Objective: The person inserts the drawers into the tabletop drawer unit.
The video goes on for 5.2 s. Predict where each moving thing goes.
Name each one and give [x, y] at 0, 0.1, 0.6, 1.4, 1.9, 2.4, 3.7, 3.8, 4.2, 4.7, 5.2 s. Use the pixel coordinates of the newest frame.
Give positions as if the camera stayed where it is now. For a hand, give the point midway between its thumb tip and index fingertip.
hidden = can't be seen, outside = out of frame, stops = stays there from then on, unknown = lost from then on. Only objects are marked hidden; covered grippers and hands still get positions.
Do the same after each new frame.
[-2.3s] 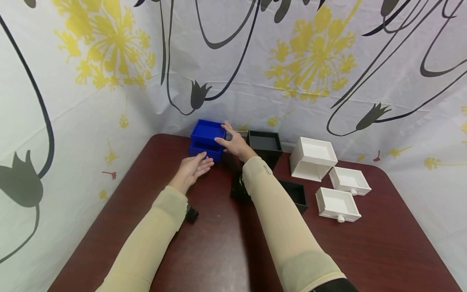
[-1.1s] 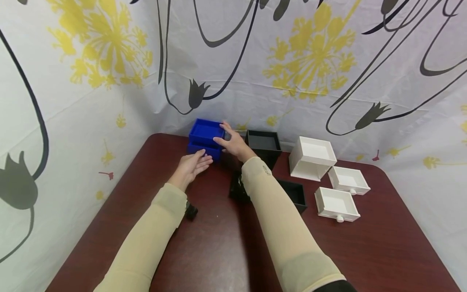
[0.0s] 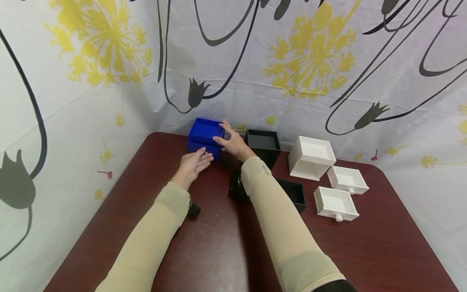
left hand: [210, 149] [210, 149] [210, 149] [211, 146] [210, 147] [210, 148] [211, 148] [212, 148] [210, 148] [215, 158] [230, 190]
right hand: [220, 130] [220, 130] [220, 130] [220, 130] [220, 130] [220, 130] [250, 121] [263, 124] [268, 136] stops

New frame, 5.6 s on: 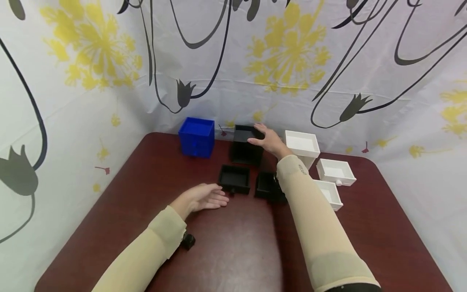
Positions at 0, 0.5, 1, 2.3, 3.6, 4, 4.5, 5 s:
black drawer: [234, 179] [234, 179] [234, 176] [243, 173] [246, 168] stops
left hand: [228, 191] [241, 193] [242, 189] [250, 181] [253, 177] stops

